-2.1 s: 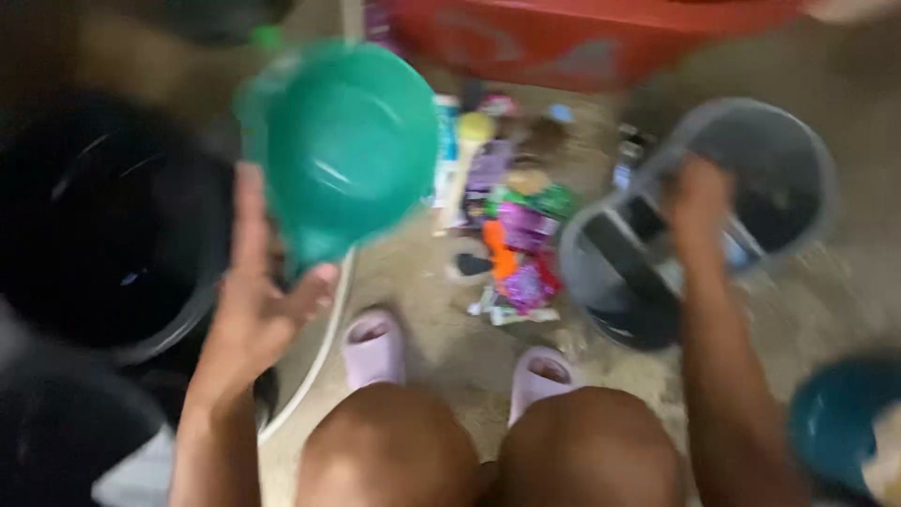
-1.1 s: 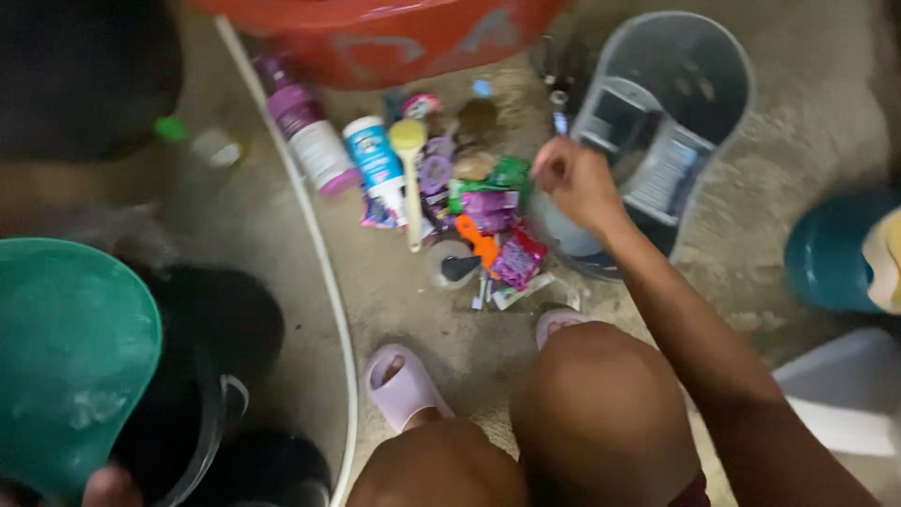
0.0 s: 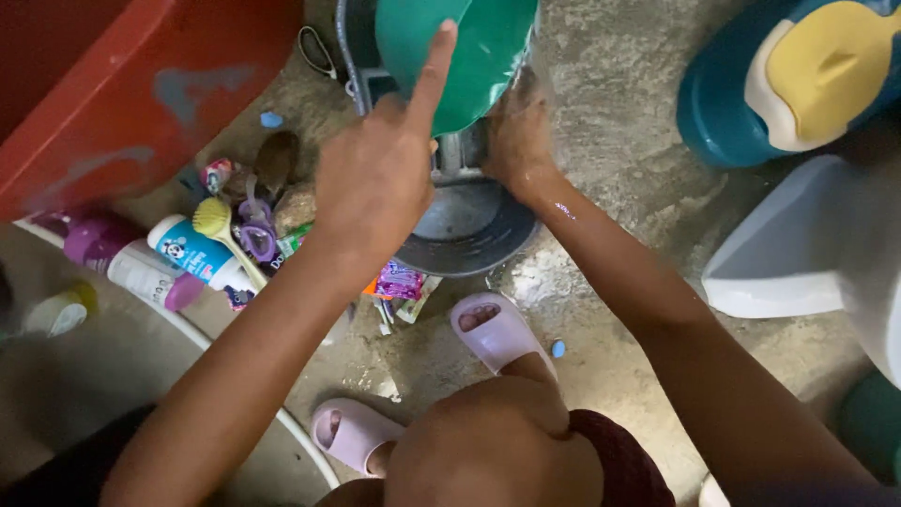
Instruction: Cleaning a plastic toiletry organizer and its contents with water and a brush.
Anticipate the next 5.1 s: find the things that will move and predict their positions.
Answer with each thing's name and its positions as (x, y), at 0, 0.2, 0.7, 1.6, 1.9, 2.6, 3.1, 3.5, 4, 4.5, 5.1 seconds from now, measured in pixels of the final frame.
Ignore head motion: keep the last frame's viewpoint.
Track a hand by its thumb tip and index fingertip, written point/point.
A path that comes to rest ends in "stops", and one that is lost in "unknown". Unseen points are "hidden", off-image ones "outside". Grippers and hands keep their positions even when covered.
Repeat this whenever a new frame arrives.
green plastic water dipper: (458, 54) (456, 48) (504, 72) (64, 181) (73, 246) outside outside outside outside outside outside
gray plastic toiletry caddy: (443, 141) (438, 140) (444, 133) (451, 127) (422, 147) (94, 423) (72, 382) (144, 338) (312, 233) (454, 168) (497, 158)
clear bottle with black pump: (305, 344) (305, 344) (305, 344) (305, 344) (305, 344) (305, 344) (305, 344) (305, 344) (305, 344) (305, 344) (274, 279)
left hand: (424, 154)/(438, 30) (413, 154)/(449, 38) (429, 161)/(515, 121) (76, 339)/outside (71, 420)/outside outside outside outside outside outside (112, 345)/(119, 329)
right hand: (489, 169)/(498, 94) (492, 151)/(488, 98) (471, 154)/(482, 126) (488, 101)/(469, 144) (424, 131)/(412, 174) outside outside (19, 477)/outside (247, 229)/(283, 205) (412, 147)/(431, 165) (474, 166)/(479, 188)

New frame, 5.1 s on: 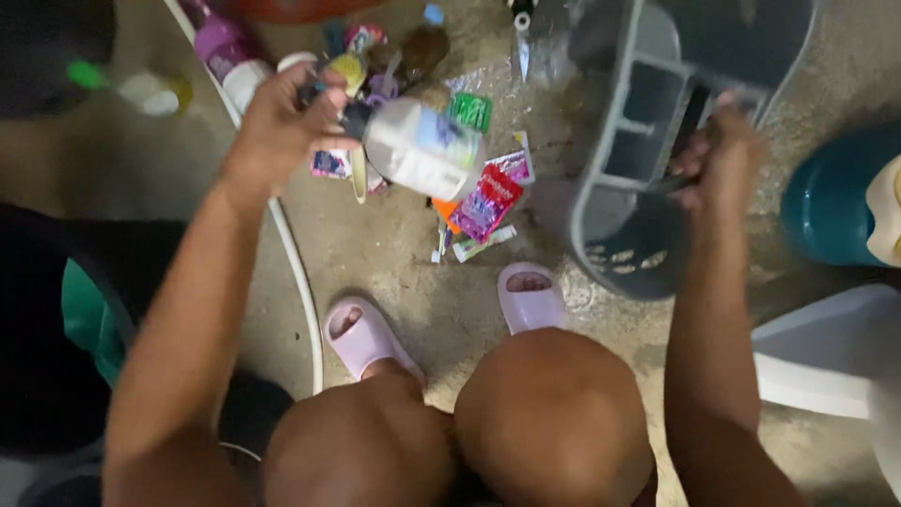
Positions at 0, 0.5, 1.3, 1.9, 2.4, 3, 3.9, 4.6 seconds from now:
green plastic water dipper: (89, 313) (89, 313) (89, 313) (74, 321) outside outside (106, 295) (106, 295)
gray plastic toiletry caddy: (690, 127) (644, 104) stops
clear bottle with black pump: (418, 146) (504, 121) (397, 167) (213, 161) (204, 219) (205, 216) outside (633, 26)
left hand: (343, 98)/(344, 90) (485, 22)/(486, 3) (152, 189)/(96, 129) (98, 338)/(80, 330) outside outside (429, 131)/(432, 27) (458, 104)/(457, 58)
right hand: (725, 103)/(713, 127) (567, 147)/(685, 56) (398, 170)/(376, 94) (81, 128)/(136, 167) (128, 248)/(106, 194) (116, 214)/(92, 192) outside (666, 32)/(659, 31)

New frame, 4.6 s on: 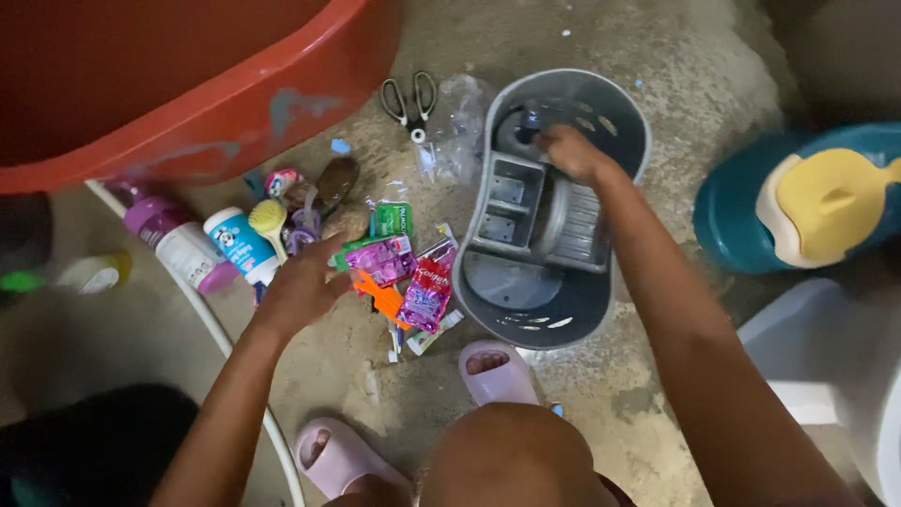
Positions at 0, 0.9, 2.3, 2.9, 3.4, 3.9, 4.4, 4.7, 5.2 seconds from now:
green plastic water dipper: (28, 493) (28, 493) outside outside outside stops
clear bottle with black pump: (521, 134) (516, 115) stops
purple pump bottle: (179, 242) (169, 282) (190, 376) (183, 361) (187, 332) (476, 144) (621, 133) (578, 107) (578, 107)
blue and white baby bath bottle: (242, 245) (242, 245) (242, 245) (242, 245) (242, 245) (242, 245) (242, 245) (242, 245) (177, 245)
left hand: (353, 274)/(345, 230) (158, 312)/(149, 302) outside outside (64, 389)/(53, 356) (446, 115)/(417, 73) (649, 162)/(627, 110) (424, 175)/(401, 152) (215, 272)/(155, 265)
right hand: (545, 144)/(541, 141) (232, 370)/(223, 361) (85, 403)/(101, 385) (147, 420)/(120, 340) (182, 414)/(110, 329) (505, 231)/(510, 197) (584, 257)/(595, 234) (533, 240)/(555, 204) (531, 230)/(548, 189)

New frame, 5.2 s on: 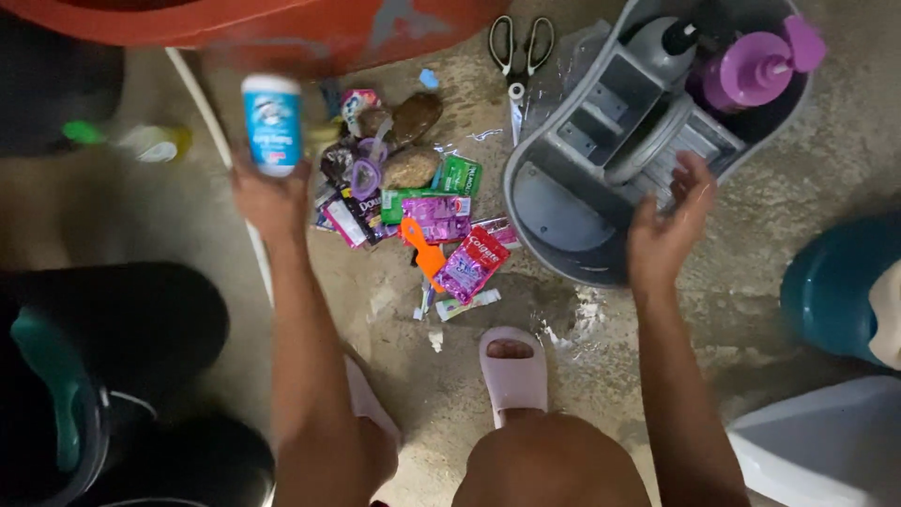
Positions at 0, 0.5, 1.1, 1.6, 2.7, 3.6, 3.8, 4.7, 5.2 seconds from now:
blue and white baby bath bottle: (273, 127) (552, 166) (536, 176) (534, 164) stops
rough tan stone: (410, 168) (410, 168) (415, 142) (528, 208) (567, 206) stops
smooth brown oval stone: (414, 118) (414, 118) (414, 118) (414, 118) (411, 100) (617, 230) (564, 223) (535, 208) (535, 208)
small brown stone: (373, 125) (373, 125) (373, 125) (373, 125) (373, 125) (373, 90) (382, 84) (456, 96) (498, 133)
left hand: (306, 163)/(253, 140) (571, 224)/(625, 211) (431, 139)/(432, 120) (555, 229)/(560, 160) (369, 207)/(375, 205) (399, 93)/(393, 81) (398, 89)/(402, 69) (464, 103)/(462, 77) (469, 169)/(471, 156)
right hand: (649, 199)/(691, 156) (530, 212)/(549, 166) (533, 200)/(541, 173) (657, 198)/(634, 189) (396, 113)/(374, 88) (597, 256)/(625, 205) (566, 250)/(569, 204) (613, 205)/(612, 194) (580, 222)/(580, 216)

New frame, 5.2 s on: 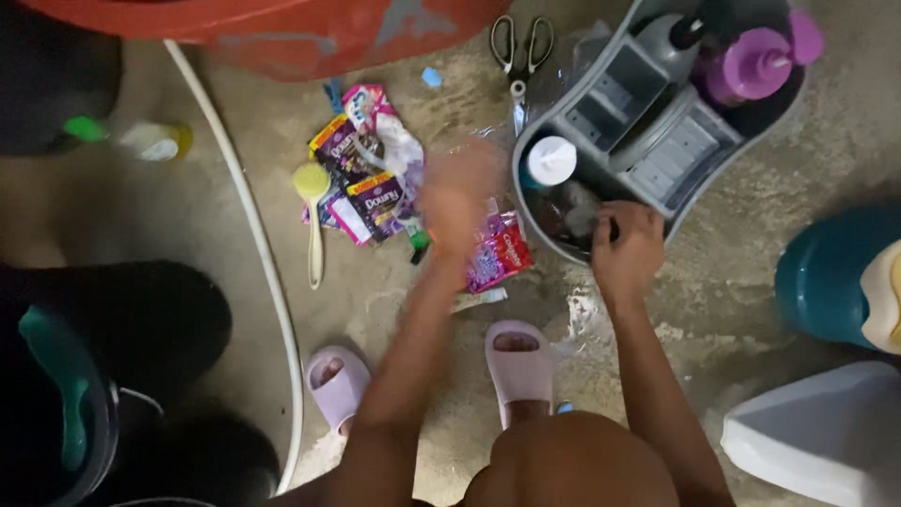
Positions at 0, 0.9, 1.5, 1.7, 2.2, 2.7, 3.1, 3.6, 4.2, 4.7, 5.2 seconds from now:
small brown stone: (508, 131) (599, 226) stops
dark speckled stone: hidden (334, 170) (601, 226) (548, 201) stops
red and purple Colgate sachet: (500, 253) (500, 253) (492, 256) (511, 249) (557, 180) (577, 139) (516, 124) (478, 149) (489, 169) stops
black-handled scissors: (518, 73) (518, 73) (518, 73) (518, 73) (526, 43) (464, 64) (385, 194) (402, 238) (423, 242) stops
left hand: (487, 170)/(490, 158) (363, 175)/(335, 167) (594, 244)/(587, 196) (494, 131)/(496, 114) (537, 69)/(542, 46) (443, 79)/(438, 70) (408, 230)/(398, 205) (399, 276)/(402, 215) (421, 274)/(425, 223) (423, 266)/(425, 223) (425, 261)/(429, 222)
right hand: (602, 220)/(601, 214) (494, 264)/(479, 242) (514, 270)/(504, 247) (509, 258)/(508, 236) (570, 176)/(578, 140) (593, 140)/(596, 112) (518, 142)/(530, 111) (471, 170)/(481, 145) (483, 189)/(497, 161) stops

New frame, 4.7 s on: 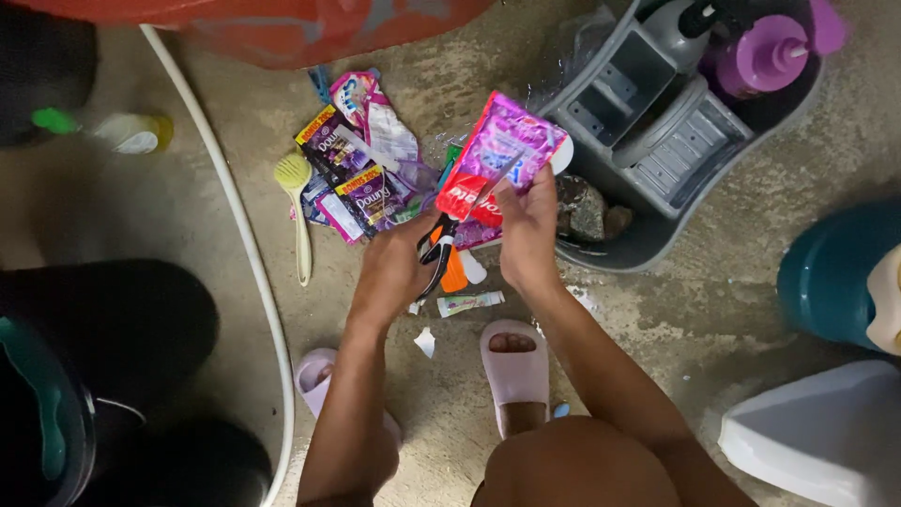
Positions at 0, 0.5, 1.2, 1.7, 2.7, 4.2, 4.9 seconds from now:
red and purple Colgate sachet: (501, 159) (499, 159) (486, 164) (488, 170) (655, 10) (625, 50) (625, 50)
black-handled scissors: (450, 225) (454, 223) (467, 209) (473, 204) (440, 196) stops
green Palmolive sachet: (450, 159) (450, 159) (450, 159) (450, 159) hidden (466, 147) (527, 148)
left hand: (436, 255)/(438, 209) (437, 250)/(441, 209) (456, 263)/(455, 222) (453, 255)/(456, 219) (468, 117)/(480, 88) (464, 128)/(467, 114) (446, 162)/(446, 160)
right hand: (498, 180)/(514, 148) (498, 179)/(510, 150) (479, 185)/(490, 155) (484, 196)/(490, 171) (656, 13)/outside (546, 127)/(548, 100) (517, 177)/(522, 120)

